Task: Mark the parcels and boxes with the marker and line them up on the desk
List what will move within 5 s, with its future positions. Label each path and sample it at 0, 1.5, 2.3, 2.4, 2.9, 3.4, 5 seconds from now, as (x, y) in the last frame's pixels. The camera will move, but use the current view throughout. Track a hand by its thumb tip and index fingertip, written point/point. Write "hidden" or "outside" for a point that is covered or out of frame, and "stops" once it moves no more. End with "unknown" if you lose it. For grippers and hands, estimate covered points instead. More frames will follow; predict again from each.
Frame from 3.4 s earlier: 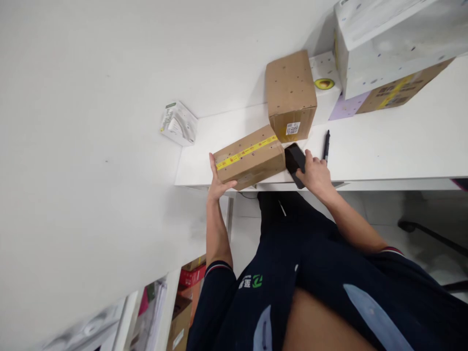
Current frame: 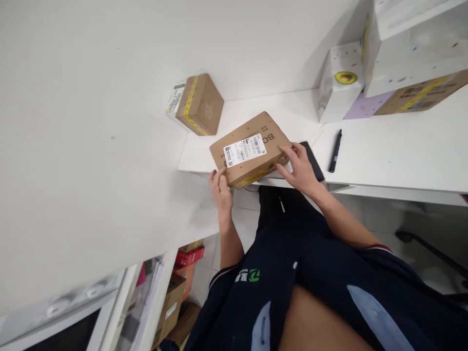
BOPP cardboard box with wide yellow tape: (251, 150) (250, 156) (254, 151) (253, 150) (253, 150) (253, 148) (249, 141)
black marker: (335, 151) (335, 151) (334, 145) (336, 146) (338, 142) (266, 153) hidden
right hand: (280, 165)/(279, 146) (282, 167)/(287, 138) (326, 149)/(331, 138) (328, 146)/(329, 140) (320, 134)/(317, 131) (242, 155)/(242, 152) unknown

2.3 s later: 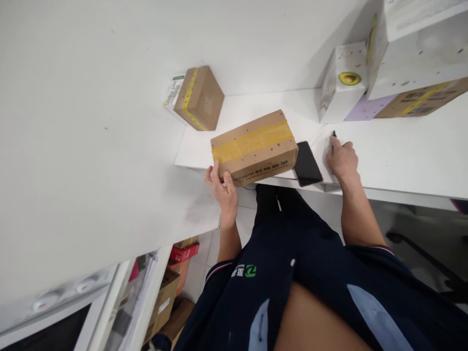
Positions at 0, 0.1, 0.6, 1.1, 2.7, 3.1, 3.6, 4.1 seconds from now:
BOPP cardboard box with wide yellow tape: (254, 148) (254, 148) (254, 147) (254, 145) (249, 138) stops
black marker: (333, 146) (336, 148) (342, 143) (267, 150) hidden (333, 152) (330, 155) (330, 155)
left hand: (226, 173)/(217, 161) (226, 173)/(219, 163) (243, 172)/(231, 167) (246, 171)/(233, 166) (243, 159)/(230, 156) (242, 169)/(237, 167) (307, 180)/(303, 184) (306, 194)/(306, 190)
right hand: (326, 150)/(331, 139) (328, 147)/(328, 141) (323, 134)/(319, 131) (243, 151)/(243, 148) unknown

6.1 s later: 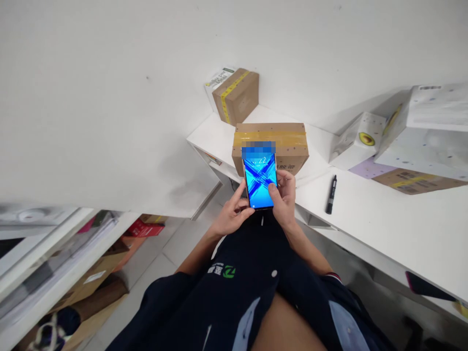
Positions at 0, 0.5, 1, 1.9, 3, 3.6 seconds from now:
BOPP cardboard box with wide yellow tape: (272, 146) (272, 146) (272, 146) (262, 105) stops
black smartphone: (260, 178) (288, 180) (311, 193) (306, 190) (309, 194) (309, 194)
white Super Meal avocado box: (358, 140) (358, 140) (358, 140) (358, 140) (358, 140) (363, 131)
left hand: (253, 211)/(244, 177) (271, 210)/(272, 182) (286, 209)/(292, 191) (262, 121)/(257, 103) (301, 146)/(306, 133) (360, 154)/(364, 137)
right hand: (270, 185)/(277, 175) (279, 197)/(298, 178) (298, 202)/(322, 193) (295, 200)/(310, 191) (357, 185)/(362, 181) (376, 206)/(374, 204)

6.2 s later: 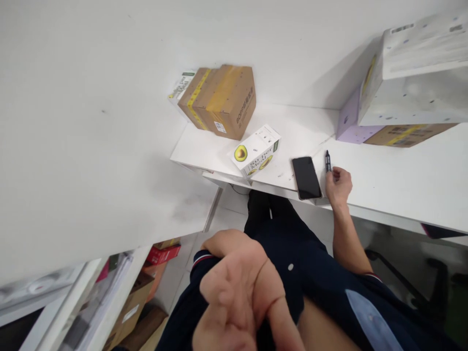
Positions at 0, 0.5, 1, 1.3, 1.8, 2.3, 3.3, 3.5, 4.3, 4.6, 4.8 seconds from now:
white Super Meal avocado box: (256, 151) (256, 151) (252, 151) (252, 149) (273, 153) (268, 153) (259, 153) (262, 157) stops
left hand: (254, 343)/(254, 316) (268, 201)/(263, 180) (253, 171)/(223, 153) (252, 164)/(223, 136) (277, 154)/(278, 129) (257, 177)/(238, 146) (258, 168)/(240, 142) (262, 168)/(251, 141) (254, 171)/(245, 158) (253, 174)/(236, 154) (252, 173)/(233, 155)

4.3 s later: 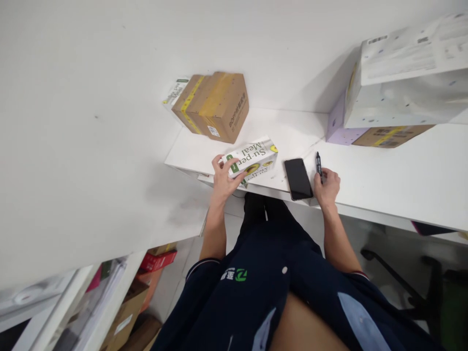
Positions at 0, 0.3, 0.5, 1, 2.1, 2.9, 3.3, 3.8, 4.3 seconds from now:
black marker: (319, 167) (320, 168) (318, 166) (313, 154) (260, 145) (317, 160) (317, 174) (314, 176) (314, 176)
left hand: (247, 173)/(237, 160) (246, 176)/(229, 157) (245, 175)/(227, 157) (241, 159)/(240, 158) (240, 160)/(241, 158) (238, 157)/(240, 156) (237, 152)/(239, 152) (295, 194)/(289, 198) (291, 207)/(289, 204)
right hand: (317, 175)/(319, 170) (315, 176)/(320, 169) (317, 176)/(320, 163) (308, 162)/(311, 146) (252, 144)/(256, 147) (315, 153)/(315, 145) (326, 177)/(315, 166) (320, 183)/(314, 173) (323, 186)/(315, 184)

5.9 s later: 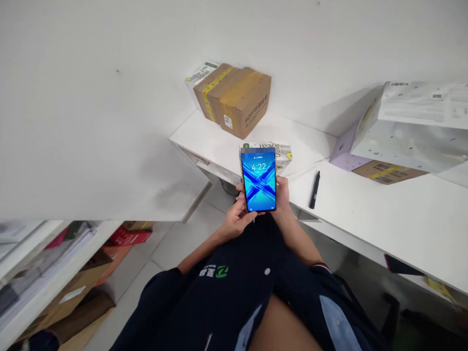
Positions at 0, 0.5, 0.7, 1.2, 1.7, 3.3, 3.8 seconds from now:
black smartphone: (259, 179) (255, 178) (255, 178) (269, 186) (294, 194) stops
white Super Meal avocado box: (270, 152) (270, 152) (270, 152) (270, 152) (264, 158) (181, 111) (181, 111)
left hand: (256, 215)/(258, 202) (254, 212)/(255, 197) (255, 212)/(254, 198) (264, 215)/(266, 205) (248, 176)/(234, 154) (212, 166)/(207, 158) (311, 138)/(311, 128)

